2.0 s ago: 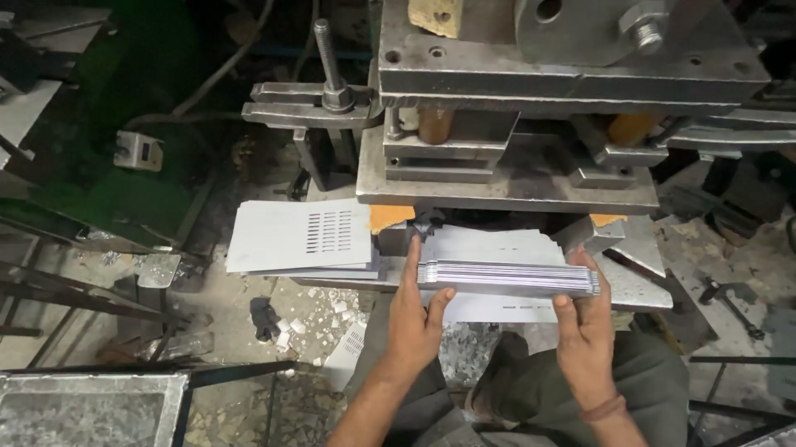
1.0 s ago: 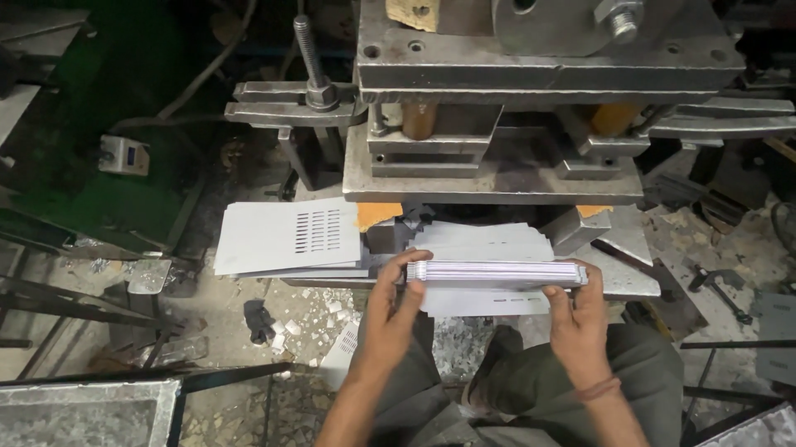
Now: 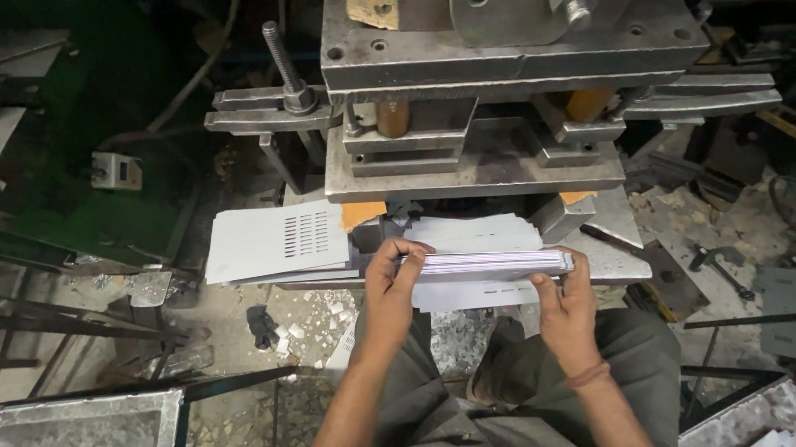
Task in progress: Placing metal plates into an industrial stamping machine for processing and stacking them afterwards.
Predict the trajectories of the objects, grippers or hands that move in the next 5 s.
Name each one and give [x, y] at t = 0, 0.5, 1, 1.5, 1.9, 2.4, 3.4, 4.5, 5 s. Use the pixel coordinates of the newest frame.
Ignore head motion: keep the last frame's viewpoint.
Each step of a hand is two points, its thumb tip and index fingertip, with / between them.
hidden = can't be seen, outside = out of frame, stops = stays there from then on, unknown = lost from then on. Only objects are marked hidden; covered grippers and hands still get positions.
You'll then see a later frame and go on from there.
left hand: [419, 260]/[425, 258] [420, 262]/[421, 260] [420, 253]/[424, 261] [420, 253]/[425, 259] [422, 258]/[427, 260] [424, 266]/[436, 263] [446, 283]/[429, 266] [386, 260]/[429, 261] [402, 261]/[428, 261]
right hand: [537, 276]/[548, 252] [529, 278]/[545, 240] [533, 273]/[555, 236] [520, 283]/[561, 231] [521, 279]/[554, 237] [522, 282]/[554, 240] [528, 271]/[555, 249] stops

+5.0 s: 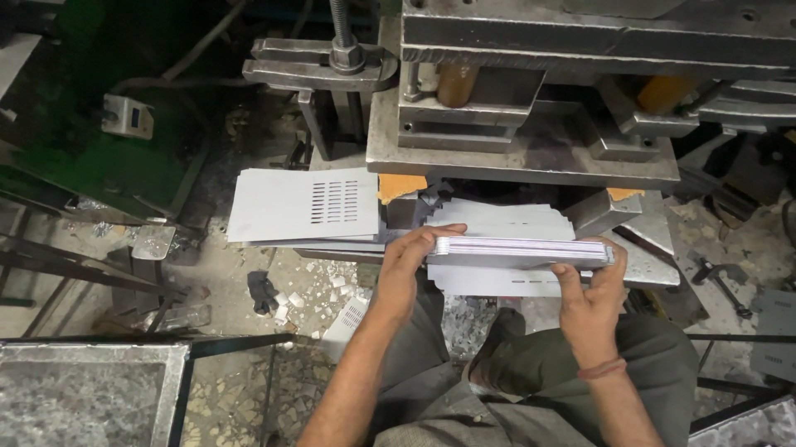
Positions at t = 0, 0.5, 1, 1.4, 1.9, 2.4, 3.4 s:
stack of slotted metal plates: [521, 251] [523, 250] [529, 247] [523, 244] [513, 247] [514, 268] [369, 376]
left hand: [431, 236]/[457, 239] [431, 234]/[455, 237] [445, 251]/[457, 226] [446, 257]/[419, 204] [436, 255]/[439, 234] [415, 259]/[420, 245] [306, 379]/[315, 354]
right hand: [556, 259]/[586, 241] [556, 259]/[589, 232] [552, 258]/[585, 231] [552, 263]/[586, 225] [551, 270]/[562, 237] [567, 276]/[570, 266] [430, 361]/[431, 336]

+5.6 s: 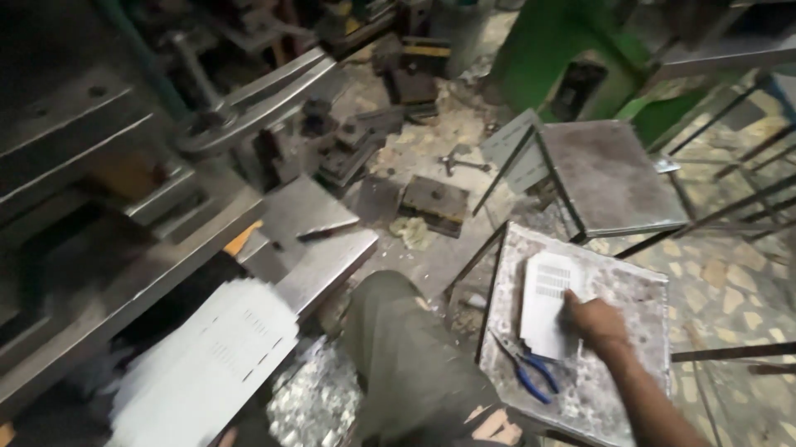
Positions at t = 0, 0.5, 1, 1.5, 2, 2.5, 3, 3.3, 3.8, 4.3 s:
stack of slotted metal plates: [551, 304] [738, 378] stops
stack of slotted metal plates: [205, 366] [393, 264] [397, 316] [420, 333] [453, 245] [452, 247] [459, 247] [460, 255] [458, 251] [452, 256]
right hand: [567, 296]/[588, 321] [561, 277]/[562, 274] [438, 288]/[444, 289] [457, 311]/[458, 301] [486, 251]/[505, 221] [474, 258]/[512, 198] [478, 267]/[522, 193] [488, 263]/[520, 204] [490, 255]/[517, 209] [496, 254]/[514, 219]

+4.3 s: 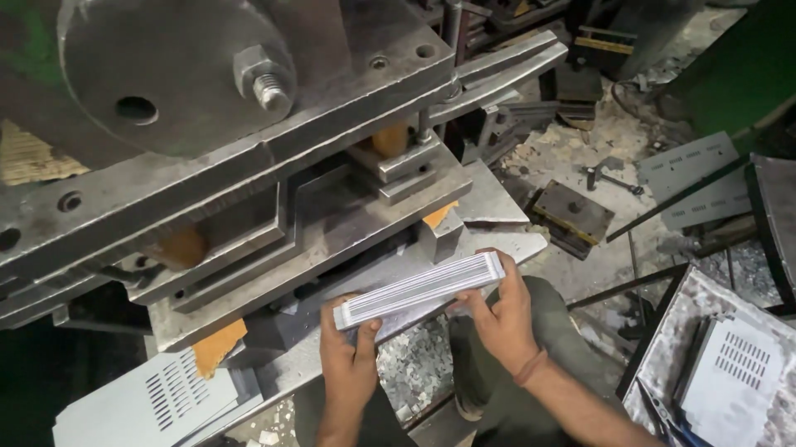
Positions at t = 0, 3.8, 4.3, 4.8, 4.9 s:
slotted metal plate: [143, 404] [143, 404] [206, 369] [170, 392] [143, 413]
left hand: [375, 321]/[358, 299] [284, 333]/[268, 297] [256, 399]/[230, 304] [221, 408]/[183, 323] [205, 428]/[142, 341]

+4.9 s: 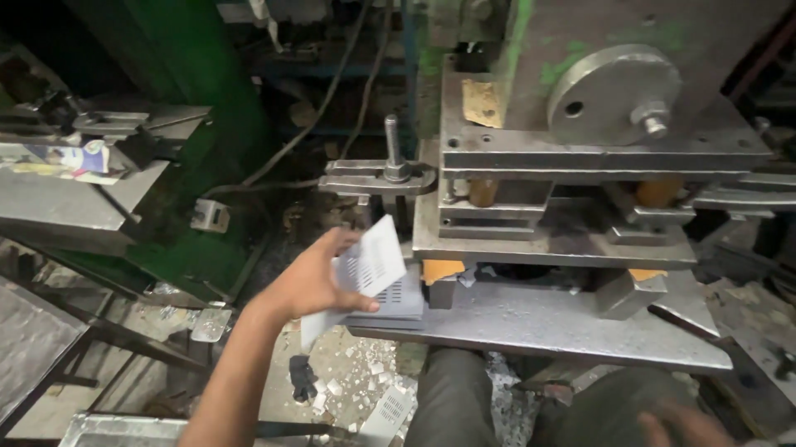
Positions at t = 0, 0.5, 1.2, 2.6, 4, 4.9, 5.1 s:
slotted metal plate: [354, 279] [446, 424] [518, 364] [542, 199] [548, 199] [546, 277] [538, 348]
slotted metal plate: [388, 293] [388, 293] [388, 293] [388, 293] [388, 293] [388, 293] [361, 305]
left hand: [373, 316]/[357, 244] [421, 399]/[409, 350] [459, 413]/[461, 382] outside/[489, 419] [457, 434]/[467, 410] [348, 343]/[353, 270] [343, 320]/[349, 271]
right hand: [619, 415]/[629, 399] [486, 428]/[474, 427] [558, 403]/[541, 402] [553, 219]/[535, 210] [556, 219]/[542, 211] [569, 295]/[556, 311] [567, 378]/[550, 379]

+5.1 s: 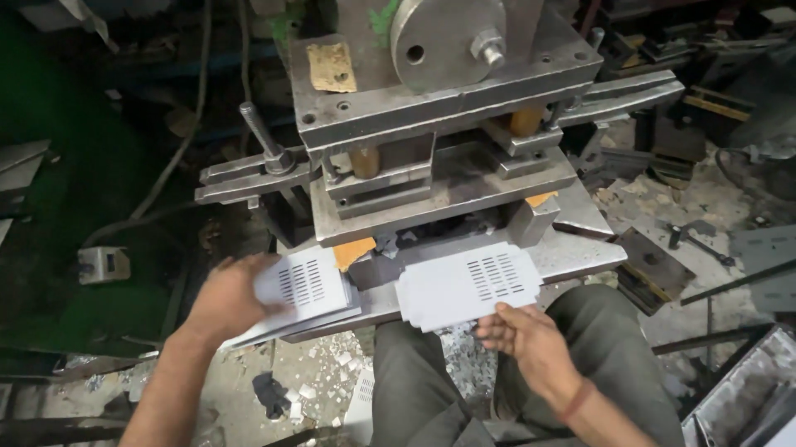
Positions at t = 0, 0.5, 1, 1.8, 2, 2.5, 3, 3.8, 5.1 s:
slotted metal plate: [286, 292] [278, 296] [281, 300] [280, 297] [278, 293] [278, 300] [276, 300] [241, 301] hidden
left hand: [278, 311]/[272, 261] [293, 333]/[278, 263] [299, 336]/[278, 270] [299, 329]/[276, 261] [296, 329]/[274, 253] [304, 326]/[280, 252] [244, 355]/[243, 276] [223, 372]/[193, 293] [417, 412]/[380, 359]
right hand: [502, 306]/[488, 310] [491, 304]/[480, 313] [490, 300]/[485, 309] [478, 338]/[468, 347] [478, 341]/[467, 349] [481, 345]/[469, 351] [480, 345]/[469, 354] [453, 379]/[441, 380] [467, 154]/[455, 147]

